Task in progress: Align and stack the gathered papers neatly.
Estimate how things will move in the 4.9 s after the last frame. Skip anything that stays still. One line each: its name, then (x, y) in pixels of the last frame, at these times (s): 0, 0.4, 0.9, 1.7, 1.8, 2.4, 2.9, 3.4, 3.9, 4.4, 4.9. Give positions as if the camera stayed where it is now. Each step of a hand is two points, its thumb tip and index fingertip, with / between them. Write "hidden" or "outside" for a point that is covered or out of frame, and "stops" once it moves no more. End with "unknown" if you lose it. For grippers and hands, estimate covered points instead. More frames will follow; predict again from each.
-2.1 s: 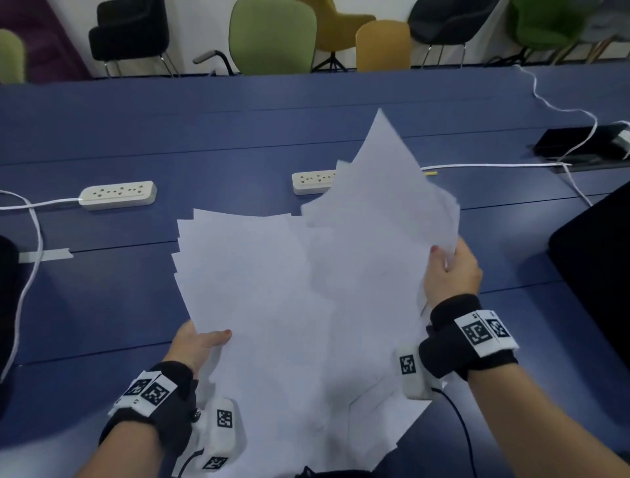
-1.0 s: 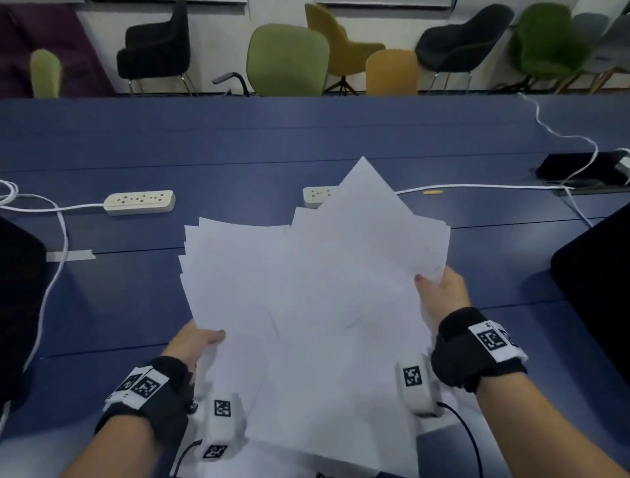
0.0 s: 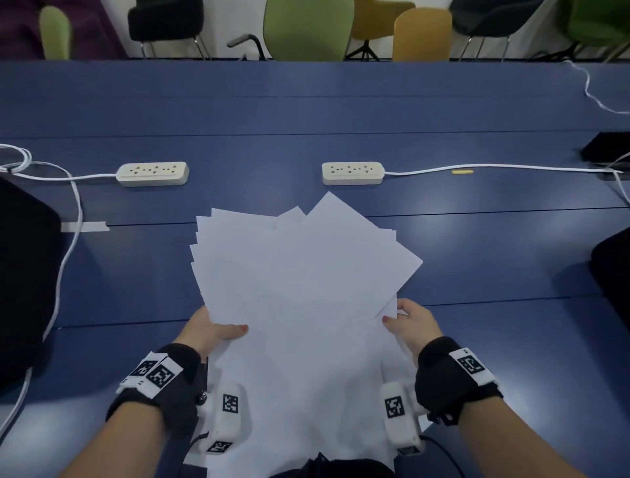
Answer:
left hand: (248, 329)/(244, 306) (234, 341)/(247, 309) (226, 294)/(246, 303) (245, 301)/(251, 300) (251, 303)/(252, 300) (218, 292)/(232, 327) (225, 300)/(241, 307) (255, 313)/(252, 304) (253, 329)/(245, 302) (254, 333)/(250, 305) (266, 326)/(258, 308)
right hand: (383, 319)/(381, 313) (400, 289)/(396, 281) (380, 296)/(381, 296) (374, 316)/(377, 299) (373, 318)/(375, 302) (383, 327)/(367, 307) (388, 289)/(376, 276) (354, 303)/(352, 291) (363, 333)/(362, 320) (381, 269)/(369, 285) (296, 231)/(301, 206)

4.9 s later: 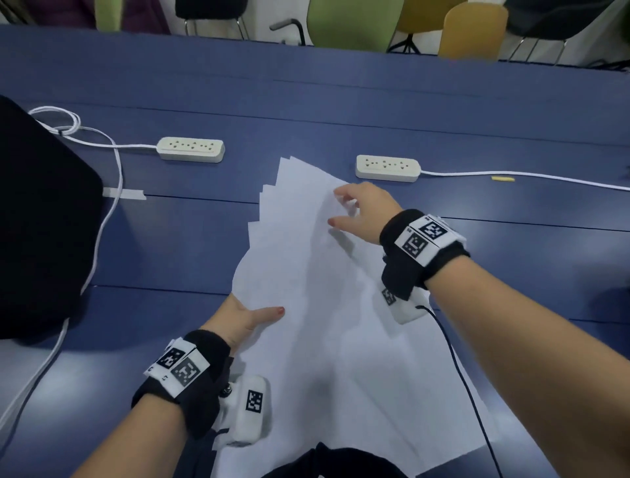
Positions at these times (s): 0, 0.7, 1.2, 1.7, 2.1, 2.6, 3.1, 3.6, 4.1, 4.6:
stack of white papers: (330, 320) (323, 312) (327, 319) (326, 324) (299, 316) (310, 315) (310, 309) (307, 309) (308, 313) (316, 330)
left hand: (289, 308)/(282, 290) (283, 316)/(282, 294) (268, 318)/(272, 289) (279, 318)/(279, 294) (241, 305)/(240, 297) (262, 298)/(266, 299) (265, 297)/(267, 298) (264, 298)/(268, 295) (266, 302)/(267, 298) (247, 315)/(244, 296)
right hand: (327, 219)/(334, 195) (331, 177)/(343, 178) (387, 250)/(386, 255) (333, 235)/(340, 239) (419, 289)/(435, 279) (397, 305)/(410, 298) (391, 292)/(401, 291) (384, 279)/(394, 298) (373, 304)/(373, 302) (391, 317)/(393, 303)

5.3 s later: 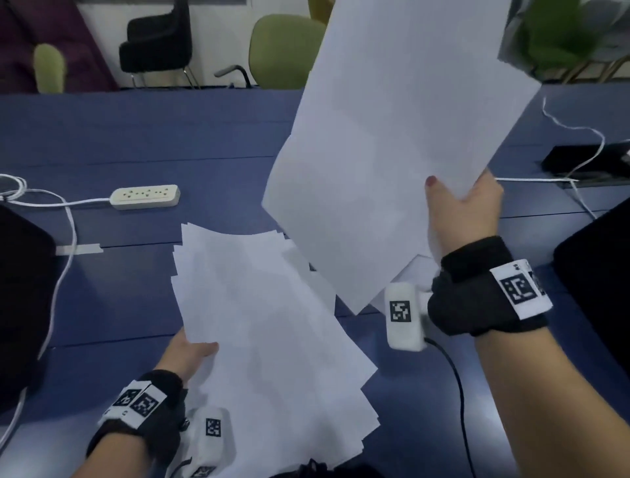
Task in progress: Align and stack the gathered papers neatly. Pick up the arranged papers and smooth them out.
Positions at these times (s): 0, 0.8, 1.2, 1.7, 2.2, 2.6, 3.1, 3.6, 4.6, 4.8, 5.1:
stack of white papers: (320, 286) (302, 303) (311, 301) (300, 162) (298, 231) (298, 216) (304, 227) (304, 231) (309, 218) (311, 244) (311, 301)
left hand: (218, 347)/(211, 328) (266, 329)/(273, 300) (283, 310)/(264, 271) (256, 249)/(238, 226) (247, 256)/(236, 229) (252, 234)/(234, 219) (257, 232)/(228, 197) (260, 232)/(237, 201) (249, 217)/(231, 190) (248, 242)/(234, 209) (259, 293)/(252, 271)
right hand: (430, 177)/(441, 156) (356, 303)/(363, 277) (372, 290)/(366, 275) (376, 223)/(381, 204) (348, 237)/(361, 214) (340, 230)/(346, 220) (351, 229)/(371, 199) (358, 230)/(371, 197) (371, 219)/(386, 193) (382, 237)/(391, 214) (378, 285)/(384, 271)

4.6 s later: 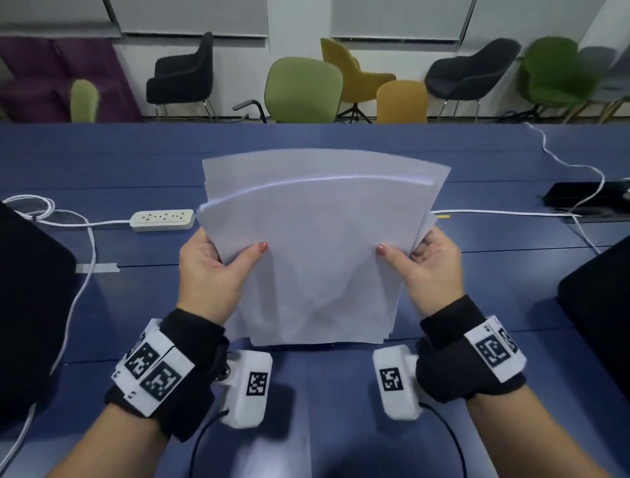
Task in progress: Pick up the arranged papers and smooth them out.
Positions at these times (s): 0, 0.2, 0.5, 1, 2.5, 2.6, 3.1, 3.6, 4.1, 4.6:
stack of white papers: (319, 248) (320, 273) (319, 328) (329, 322) (352, 292) (341, 317) (340, 309) (333, 318) (331, 333) (324, 329)
left hand: (264, 246)/(250, 221) (263, 269)/(253, 239) (270, 318)/(264, 296) (269, 332)/(255, 309) (294, 316)/(279, 283) (304, 351)/(292, 313) (290, 339)/(280, 321) (282, 344)/(277, 336) (283, 339)/(268, 315) (280, 340)/(258, 304)
right hand: (377, 251)/(391, 228) (387, 268)/(395, 248) (383, 314)/(388, 301) (399, 325)/(398, 316) (395, 329)/(399, 314) (389, 349)/(390, 332) (374, 345)/(387, 328) (369, 346)/(376, 339) (383, 315)/(514, 257) (392, 297)/(387, 257)

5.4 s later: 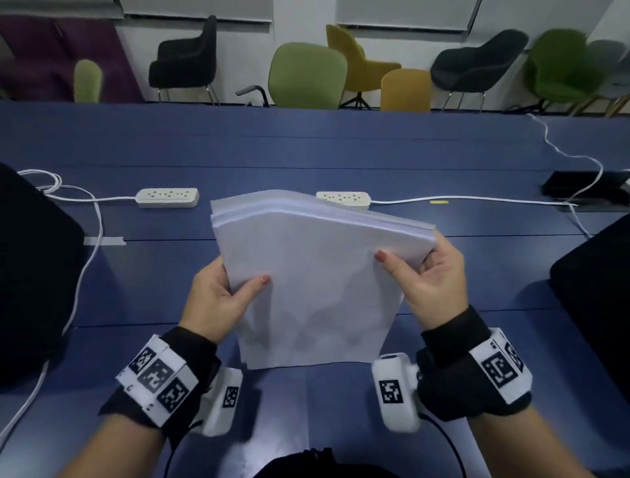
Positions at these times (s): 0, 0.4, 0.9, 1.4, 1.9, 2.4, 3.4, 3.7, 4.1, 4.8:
stack of white papers: (315, 281) (312, 278) (279, 266) (255, 270) (274, 301) (276, 315) (276, 226) (249, 247) (247, 247) (258, 232)
loose white paper sheet: (287, 218) (287, 218) (287, 218) (311, 255) (301, 355) (292, 370) (309, 339) (305, 335) (299, 334) hidden
left hand: (272, 280)/(259, 253) (272, 302)/(264, 286) (233, 268)/(235, 264) (218, 270)/(217, 268) (236, 295)/(237, 293) (245, 306)/(244, 301) (242, 234)/(241, 223) (211, 253)/(215, 243) (213, 254)/(215, 245) (240, 243)/(235, 231)
right hand: (374, 253)/(389, 233) (358, 290)/(359, 282) (356, 237)/(351, 246) (331, 303)/(319, 286) (321, 295)/(341, 294) (320, 318)/(313, 299) (357, 247)/(345, 255) (327, 311)/(348, 288) (332, 312)/(348, 291) (328, 235)/(326, 220)

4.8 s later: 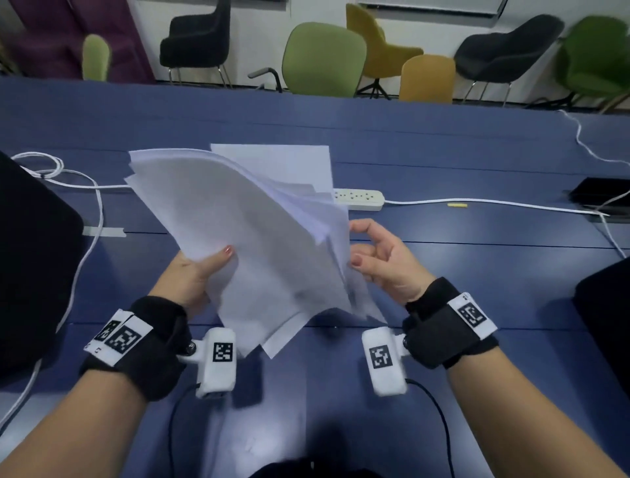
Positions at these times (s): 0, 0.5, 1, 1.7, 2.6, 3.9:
stack of white papers: (261, 241) (314, 241) (337, 181) (327, 222) (342, 243) (331, 252)
left hand: (242, 253)/(237, 235) (274, 254)/(270, 226) (293, 201)/(263, 161) (290, 230)/(281, 207) (299, 231)/(298, 223) (265, 264)/(254, 243)
right hand: (340, 253)/(337, 232) (360, 265)/(360, 248) (378, 219)/(382, 200) (380, 216)/(436, 168) (390, 223)/(409, 203) (400, 257)/(403, 248)

